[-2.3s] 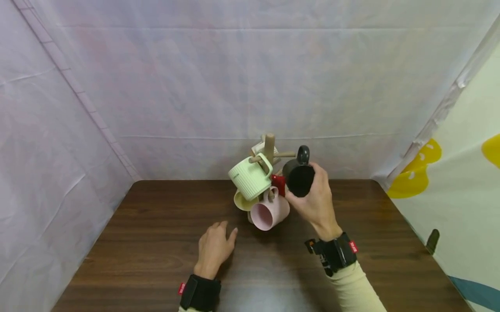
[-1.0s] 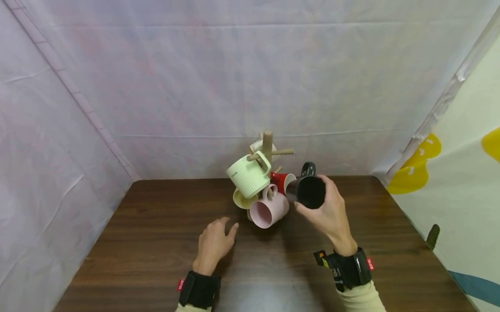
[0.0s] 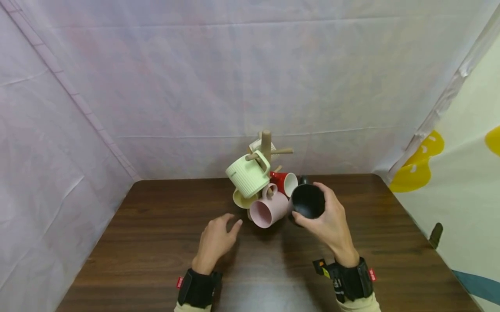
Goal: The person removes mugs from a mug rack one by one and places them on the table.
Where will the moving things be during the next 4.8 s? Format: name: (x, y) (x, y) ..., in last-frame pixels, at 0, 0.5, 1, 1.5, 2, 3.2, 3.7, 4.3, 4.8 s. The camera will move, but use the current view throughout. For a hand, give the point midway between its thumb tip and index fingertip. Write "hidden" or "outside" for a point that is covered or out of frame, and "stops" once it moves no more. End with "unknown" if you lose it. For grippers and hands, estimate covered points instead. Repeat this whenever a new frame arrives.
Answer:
black mug: (307, 202) (304, 205) (302, 212) (299, 218) (297, 226) (293, 238) (290, 246) (287, 252) (285, 254)
left hand: (237, 218) (240, 217) (243, 217) (246, 216) (252, 217) (260, 215) (266, 217) (269, 230) (264, 232)
right hand: (302, 198) (298, 202) (295, 206) (291, 212) (290, 219) (286, 230) (281, 238) (280, 244) (279, 245)

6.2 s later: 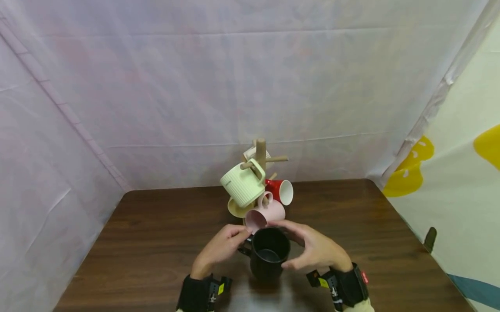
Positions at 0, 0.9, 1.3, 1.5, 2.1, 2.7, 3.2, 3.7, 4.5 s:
black mug: (270, 252) (244, 244) (231, 239) (229, 239) (218, 236) (205, 230) (195, 229) (185, 227) (174, 228)
left hand: (245, 236) (220, 232) (207, 229) (204, 228) (192, 229) (179, 226) (167, 228) (157, 229) (146, 231)

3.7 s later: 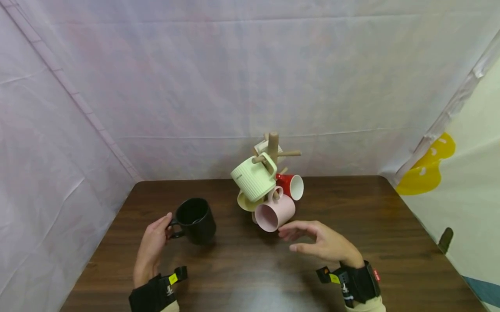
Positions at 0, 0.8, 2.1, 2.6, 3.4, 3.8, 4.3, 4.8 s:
black mug: (195, 220) (184, 221) (173, 223) (169, 225) (163, 225) (162, 225) (159, 227) (157, 227)
left hand: (168, 221) (158, 223) (147, 226) (143, 229) (138, 232) (137, 232) (134, 234) (133, 235)

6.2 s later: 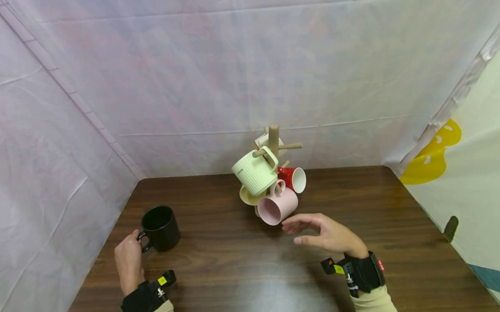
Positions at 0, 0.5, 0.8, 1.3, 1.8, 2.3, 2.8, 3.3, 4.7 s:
left hand: (137, 230) (132, 233) (135, 237) (134, 245) (134, 242) (123, 239) (123, 231) (141, 221) (182, 211)

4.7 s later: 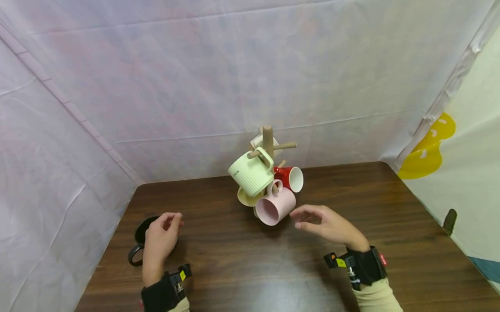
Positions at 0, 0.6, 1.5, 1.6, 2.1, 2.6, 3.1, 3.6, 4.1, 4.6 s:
left hand: (180, 215) (191, 214) (196, 213) (196, 213) (200, 213) (201, 213) (203, 214) stops
right hand: (291, 221) (290, 218) (288, 211) (287, 211) (283, 208) (279, 205) (277, 206) (272, 205) (274, 208) (276, 210)

